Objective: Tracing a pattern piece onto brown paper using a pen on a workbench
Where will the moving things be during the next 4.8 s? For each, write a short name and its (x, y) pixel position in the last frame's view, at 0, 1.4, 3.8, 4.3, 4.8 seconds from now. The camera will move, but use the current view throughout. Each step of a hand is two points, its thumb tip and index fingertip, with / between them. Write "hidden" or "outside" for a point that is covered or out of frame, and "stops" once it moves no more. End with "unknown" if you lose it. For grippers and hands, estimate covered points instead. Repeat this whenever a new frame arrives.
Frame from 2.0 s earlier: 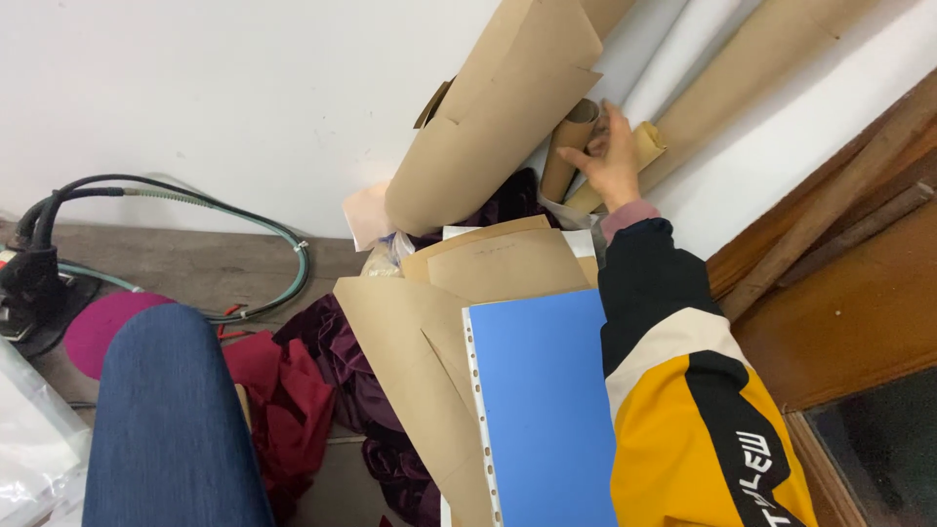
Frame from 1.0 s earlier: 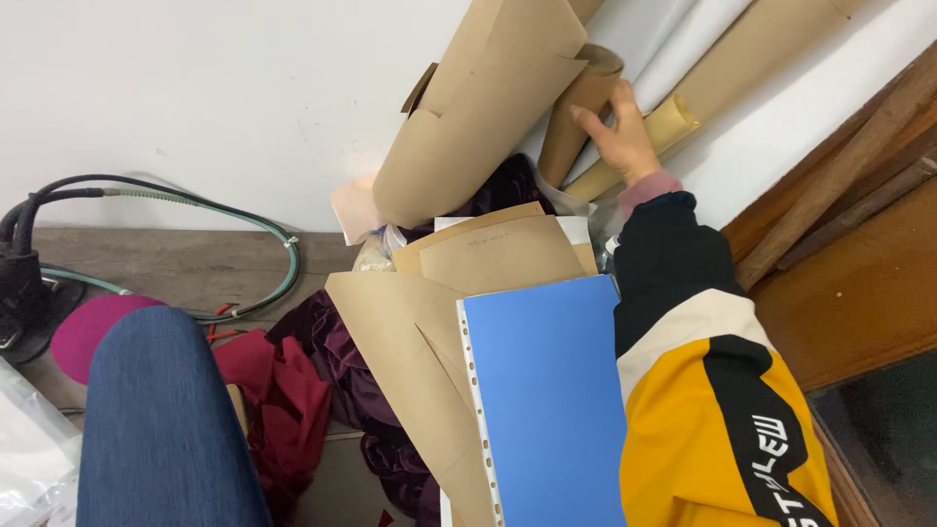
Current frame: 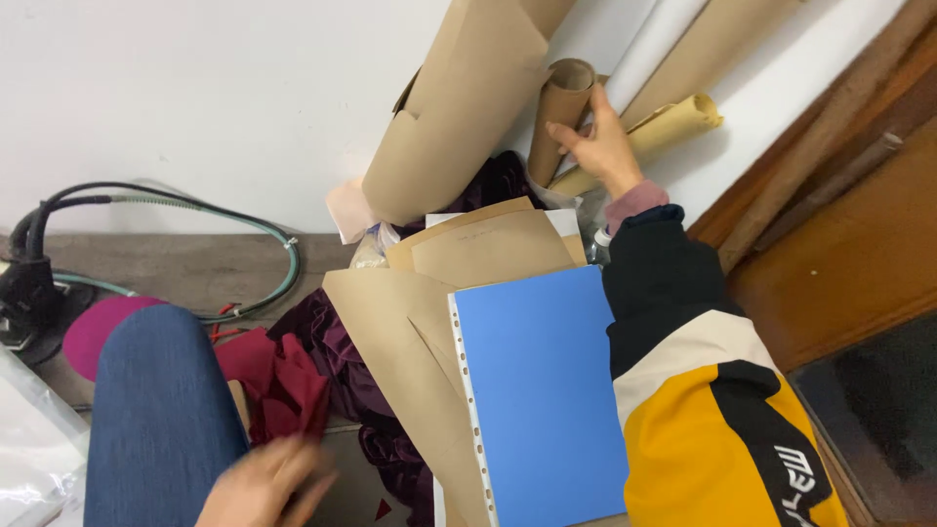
brown kraft paper sheet: (558, 120) (559, 74) hidden outside outside
small yellowish paper roll: (651, 136) (596, 165) (571, 181) (571, 181) hidden
curved brown paper scrap: hidden hidden (509, 301) (336, 395) outside
left hand: (354, 444)/(354, 413) (478, 51)/(467, 31) unknown
right hand: (547, 125)/(576, 81) (600, 176)/(588, 140) (571, 336)/(573, 318) (328, 404)/(341, 358) outside

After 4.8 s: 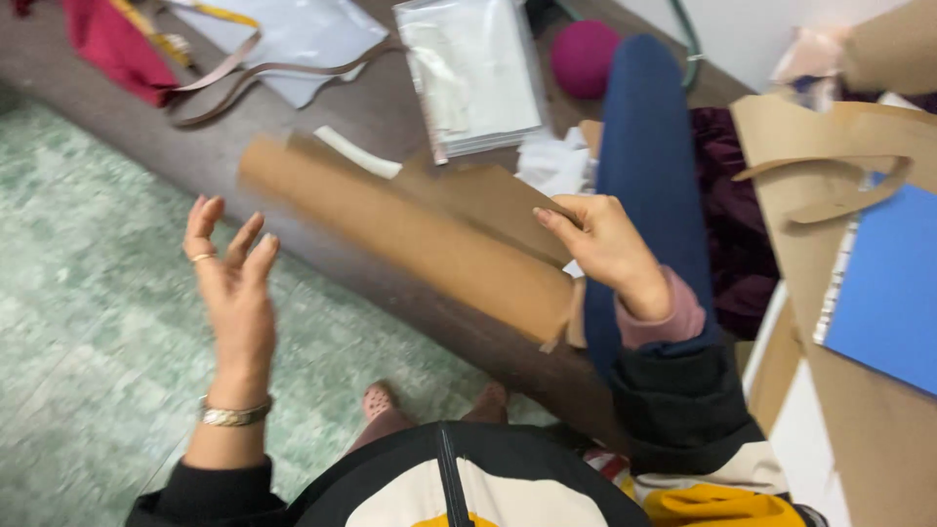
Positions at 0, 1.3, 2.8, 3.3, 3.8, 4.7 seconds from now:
brown kraft paper sheet: (425, 237) (263, 55) (324, 29) (329, 41) (321, 35) (309, 44)
left hand: (280, 248)/(224, 210) (185, 92)/(181, 98) (221, 30)/outside outside (206, 0)/(215, 13) outside/(198, 2)
right hand: (544, 216)/(539, 224) (379, 105)/(392, 103) (337, 92)/(330, 81) (366, 116)/(358, 102) (381, 124)/(378, 113) (379, 110)/(390, 132)

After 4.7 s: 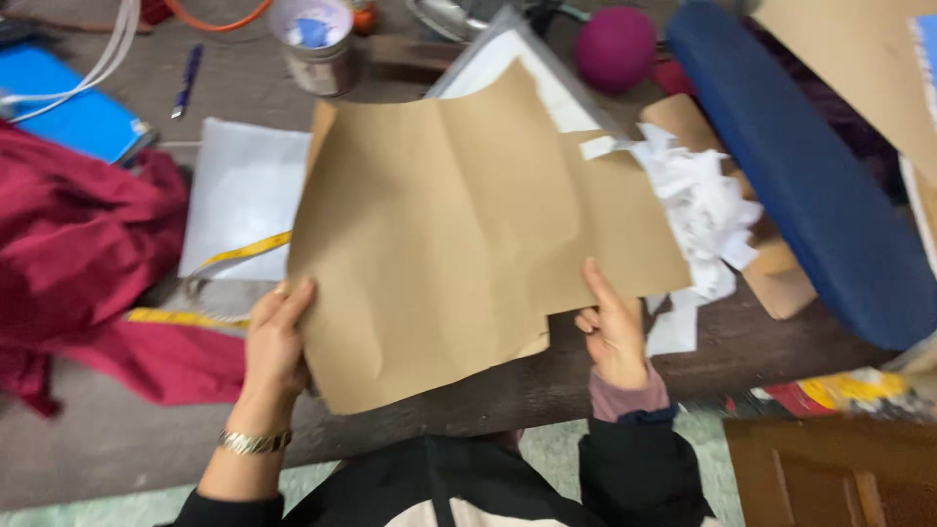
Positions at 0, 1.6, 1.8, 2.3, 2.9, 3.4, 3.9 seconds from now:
brown kraft paper sheet: (468, 242) (457, 246) (453, 255) (454, 267) (444, 264) (409, 231) (475, 189)
left hand: (315, 279)/(320, 279) (466, 313)/(449, 291) (477, 320)/(463, 294) (477, 328)/(462, 304) (458, 320)/(455, 302) (415, 298)/(408, 287) (426, 304)/(420, 242)
right hand: (587, 260)/(591, 267) (564, 294)/(524, 316) (568, 289)/(533, 306) (564, 291)/(543, 286) (568, 313)/(546, 307) (513, 343)/(538, 311) (492, 238)/(557, 174)

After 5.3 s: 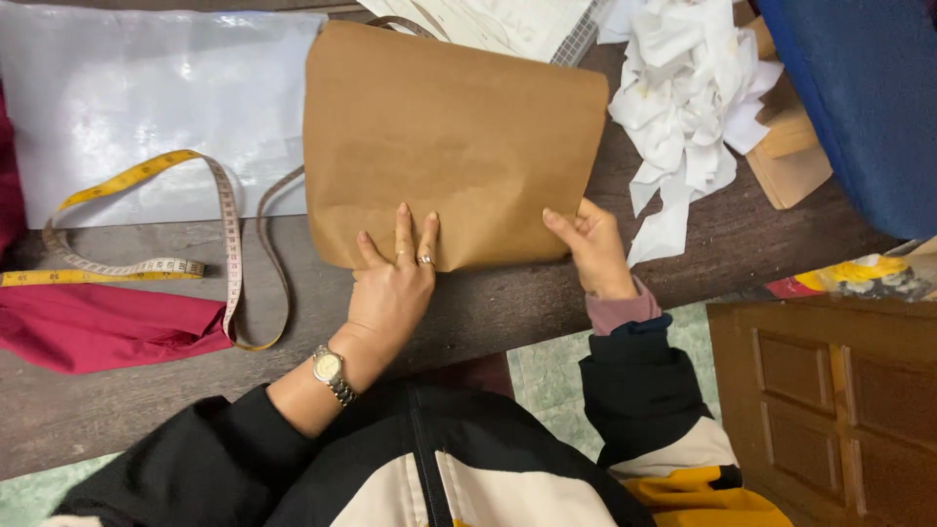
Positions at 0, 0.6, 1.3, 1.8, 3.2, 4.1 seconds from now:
brown kraft paper sheet: (451, 146) (422, 165) (420, 166) (421, 163) (418, 164) (423, 154)
left hand: (411, 261)/(434, 220) (478, 268)/(490, 221) (477, 258)/(481, 206) (430, 260)/(428, 250) (496, 243)/(511, 194) (508, 278)/(509, 182)
right hand: (544, 216)/(548, 202) (532, 212)/(542, 207) (484, 258)/(502, 213) (491, 259)/(500, 212) (488, 264)/(501, 211) (593, 114)/(559, 129)

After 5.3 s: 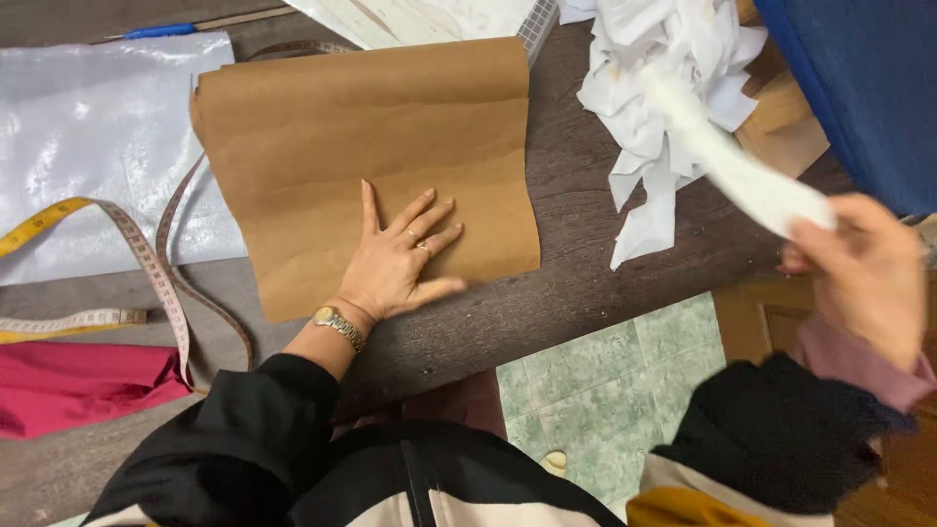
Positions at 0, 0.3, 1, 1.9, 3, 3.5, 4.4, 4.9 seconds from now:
curved white pattern piece: (732, 164) (425, 240) (436, 267) (443, 266) (443, 271) stops
left hand: (462, 284)/(460, 224) (450, 259)/(454, 239) (386, 274)/(371, 266) (395, 280)/(379, 274) (393, 280)/(378, 267) (391, 280)/(377, 260) (390, 283)/(377, 269) (393, 284)/(378, 268)
right hand: (781, 227)/(788, 216) (522, 246)/(515, 242) (495, 258)/(498, 256) (493, 255)/(508, 242) (496, 253)/(506, 245) (501, 255)/(506, 248) (500, 256)/(512, 248) (502, 258)/(513, 249)

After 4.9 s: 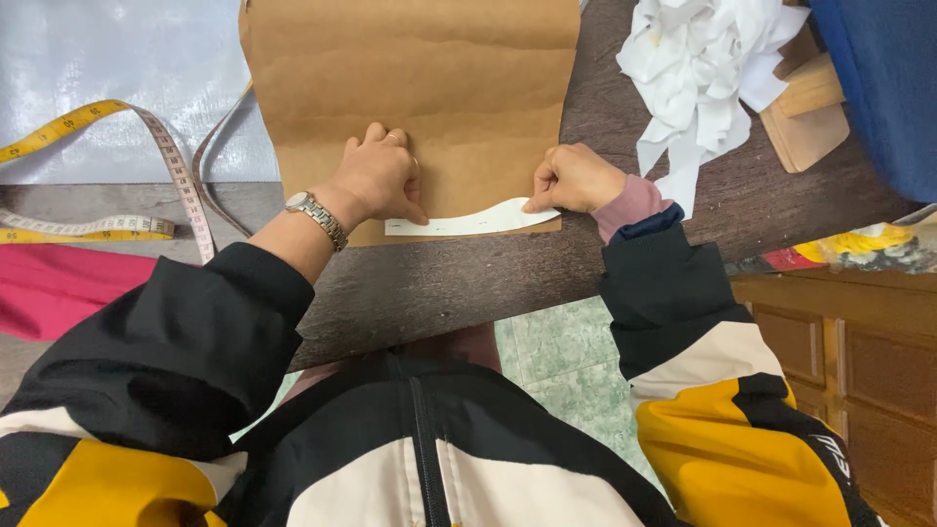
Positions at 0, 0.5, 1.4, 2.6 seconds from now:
left hand: (424, 226)/(411, 209) (425, 226)/(411, 209) (423, 227)/(410, 210) (466, 276)/(462, 256)

